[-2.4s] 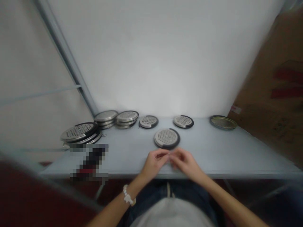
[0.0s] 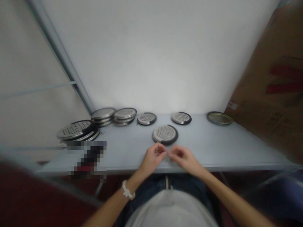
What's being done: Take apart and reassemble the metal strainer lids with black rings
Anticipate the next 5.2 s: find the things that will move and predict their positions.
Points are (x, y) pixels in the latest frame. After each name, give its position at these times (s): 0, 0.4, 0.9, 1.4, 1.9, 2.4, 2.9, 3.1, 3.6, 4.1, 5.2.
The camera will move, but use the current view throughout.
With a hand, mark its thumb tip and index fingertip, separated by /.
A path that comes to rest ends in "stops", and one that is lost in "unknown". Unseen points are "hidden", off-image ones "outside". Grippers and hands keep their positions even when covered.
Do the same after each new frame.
left hand: (169, 152)/(165, 152) (171, 156)/(169, 156) (171, 155)/(169, 154) (168, 152)/(168, 153) (170, 154)/(169, 156) (170, 155)/(171, 156) (169, 154)/(172, 156) (170, 154)/(172, 156) stops
right hand: (168, 154)/(170, 157) (169, 153)/(170, 156) (169, 153)/(169, 156) (170, 153)/(167, 152) (170, 151)/(167, 151) (170, 152)/(168, 152) (171, 151)/(170, 153) stops

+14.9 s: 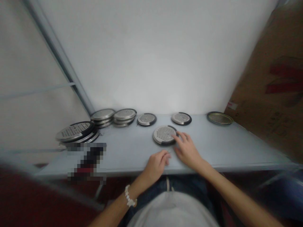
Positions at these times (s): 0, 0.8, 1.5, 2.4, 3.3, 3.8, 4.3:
round perforated metal strainer lid with black rim and back: (166, 135) (179, 165) (181, 148) (172, 142) (169, 141) stops
small metal clip: hidden (159, 146) (164, 147) (161, 146) (173, 149) stops
left hand: (168, 155)/(171, 161) (160, 147)/(164, 154) (164, 150)/(166, 158) (162, 148)/(165, 154) (171, 150)/(173, 151) (168, 151)/(172, 153) (169, 151)/(172, 154)
right hand: (176, 146)/(172, 137) (193, 179)/(185, 178) (183, 135)/(183, 134) (181, 150)/(172, 150) (180, 149)/(175, 146) (176, 152)/(173, 152) (176, 150)/(173, 152)

